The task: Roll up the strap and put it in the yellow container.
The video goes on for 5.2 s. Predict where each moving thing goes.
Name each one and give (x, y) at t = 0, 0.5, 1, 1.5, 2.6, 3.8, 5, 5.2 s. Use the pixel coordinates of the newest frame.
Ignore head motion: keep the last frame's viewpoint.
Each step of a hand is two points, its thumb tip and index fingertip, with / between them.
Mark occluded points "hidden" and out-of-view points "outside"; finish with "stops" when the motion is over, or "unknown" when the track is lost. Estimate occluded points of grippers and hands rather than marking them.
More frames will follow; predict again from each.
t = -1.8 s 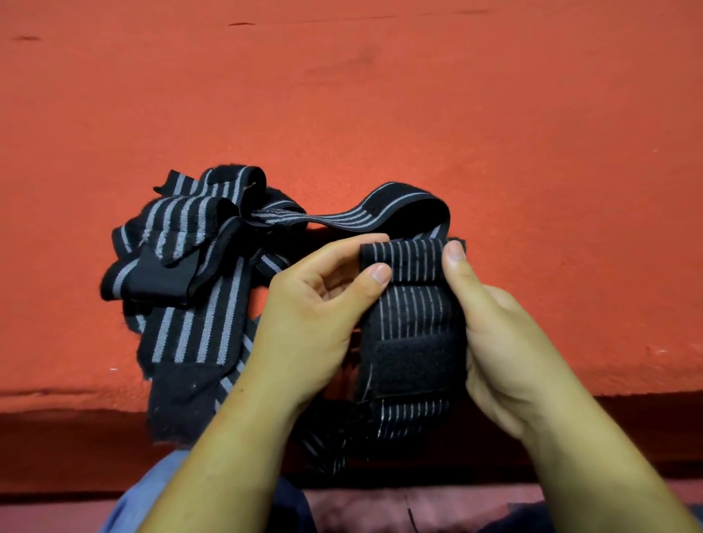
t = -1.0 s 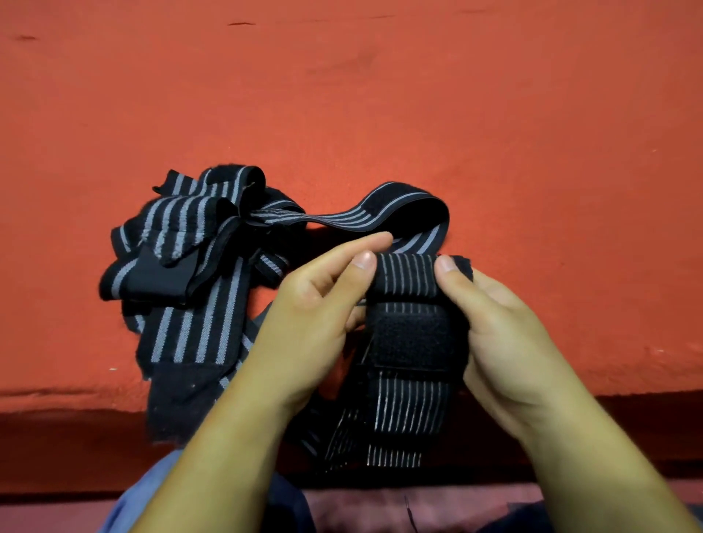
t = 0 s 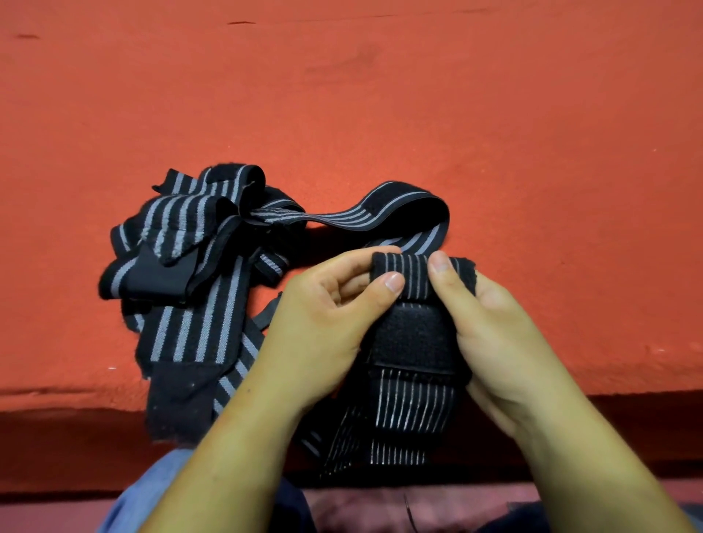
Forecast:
black strap with thin stripes: (415, 324) (410, 318) (420, 332) (414, 336) (472, 333) (467, 334) (418, 303) (416, 303)
left hand: (391, 283)/(400, 258) (380, 271)/(389, 238) (397, 284)/(401, 241) (406, 269)/(401, 220) (450, 350)/(470, 438) (437, 387)/(431, 382) (384, 274)/(383, 241) (382, 279)/(384, 236)
right hand: (433, 259)/(398, 269) (448, 246)/(383, 269) (434, 266)/(396, 262) (428, 257)/(399, 261) (511, 216)/(481, 230) (505, 217)/(470, 230) (444, 246)/(387, 285) (458, 242)/(388, 276)

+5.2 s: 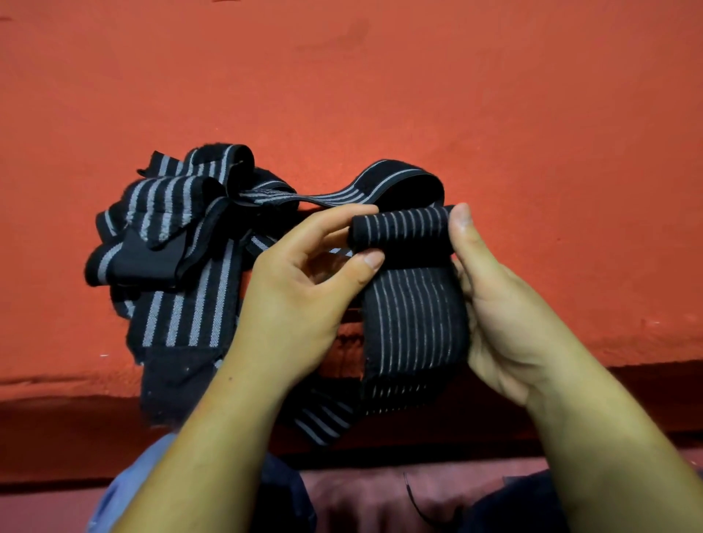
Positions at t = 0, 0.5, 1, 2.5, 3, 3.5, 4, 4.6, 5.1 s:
black strap with thin stripes: (411, 280) (410, 294) (405, 294) (406, 303) (409, 295) (398, 320) (431, 312) (437, 292) (422, 288)
left hand: (376, 257)/(377, 212) (378, 278)/(390, 229) (383, 271)/(384, 227) (390, 259)/(400, 260) (436, 368)/(417, 394) (439, 379)/(429, 394) (444, 368)/(464, 365) (354, 226)/(399, 239) (373, 251)/(380, 224)
right hand: (453, 216)/(383, 254) (426, 241)/(395, 255) (424, 235)/(388, 255) (419, 240)/(381, 250) (429, 231)/(411, 252) (404, 250)/(382, 267) (453, 216)/(419, 231) (457, 215)/(410, 220) (429, 229)/(380, 244)

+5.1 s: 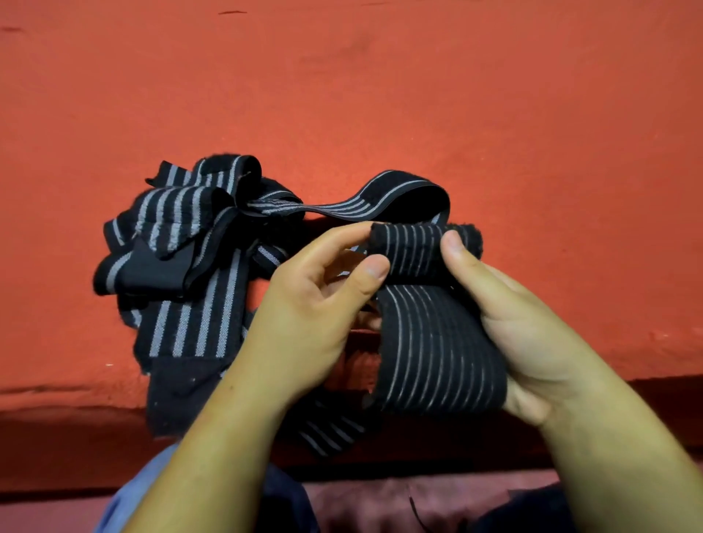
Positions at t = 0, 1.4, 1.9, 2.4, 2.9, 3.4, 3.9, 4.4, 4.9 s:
black strap with thin stripes: (431, 299) (425, 296) (424, 294) (430, 289) (420, 292) (412, 281) (419, 264) (418, 275) (416, 288)
left hand: (382, 262)/(389, 235) (403, 262)/(403, 217) (394, 266)/(403, 236) (391, 283)/(407, 226) (397, 253)/(408, 235) (381, 270)/(391, 228) (385, 281)/(396, 226) (395, 293)/(401, 253) (403, 268)/(403, 238)
right hand: (438, 241)/(388, 254) (437, 244)/(403, 244) (435, 241)/(388, 251) (447, 229)/(392, 245) (430, 280)/(415, 245) (430, 244)/(392, 250) (448, 224)/(389, 254) (432, 262)/(406, 254) (408, 302)/(409, 257)

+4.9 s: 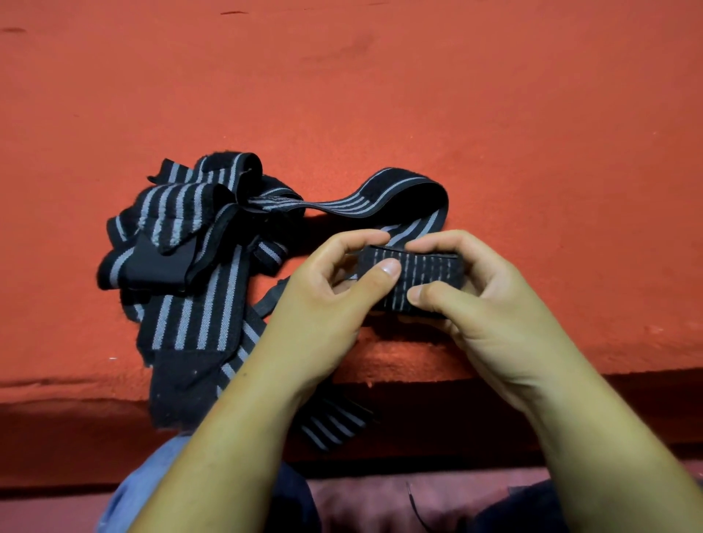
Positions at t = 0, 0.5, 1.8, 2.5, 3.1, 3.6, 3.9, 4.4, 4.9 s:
black strap with thin stripes: (411, 279) (577, 321) hidden outside outside hidden hidden hidden hidden
black strap with wide grey stripes: (171, 223) (171, 223) (171, 223) (171, 223) (171, 223) (171, 223) (171, 223) (171, 223) (179, 199)
left hand: (401, 262)/(400, 233) (485, 274)/(491, 244) outside outside outside outside outside (479, 322)/(498, 304) (209, 202)/(173, 163)
right hand: (405, 296)/(406, 252) (510, 286)/(508, 274) outside outside outside outside outside (626, 295)/(632, 361) (330, 256)/(333, 294)

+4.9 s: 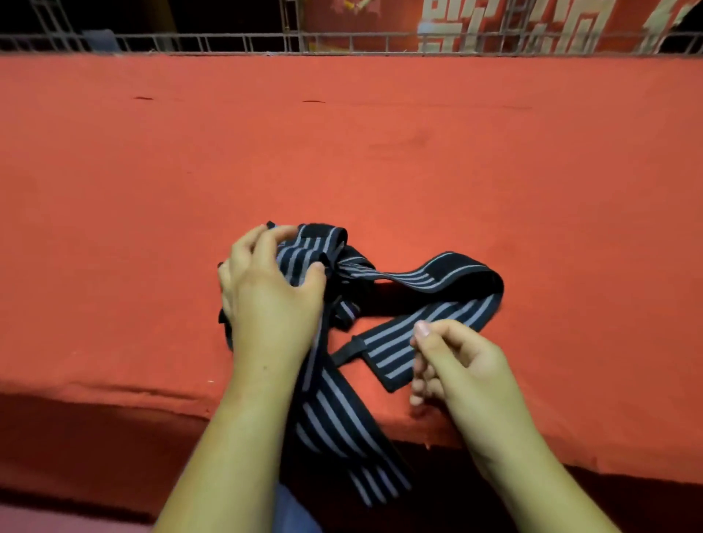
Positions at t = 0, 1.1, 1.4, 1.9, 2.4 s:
black strap with wide grey stripes: (297, 262) (454, 286) (454, 288) (454, 300) (453, 294)
left hand: (316, 266)/(297, 234) (424, 310)/(428, 262) (433, 316)/(438, 296) (436, 319)/(454, 316) (374, 277)/(390, 296)
right hand: (413, 325)/(413, 357) (489, 305)/(451, 295) (472, 310)/(439, 295) (467, 311)/(435, 299) (494, 304)/(458, 284)

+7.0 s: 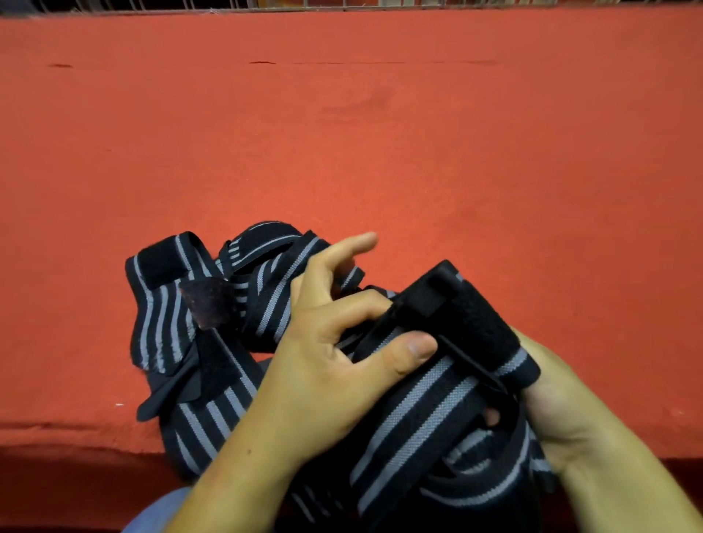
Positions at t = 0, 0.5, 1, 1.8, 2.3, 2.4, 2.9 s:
black strap with wide grey stripes: (439, 401) outside outside outside outside outside outside

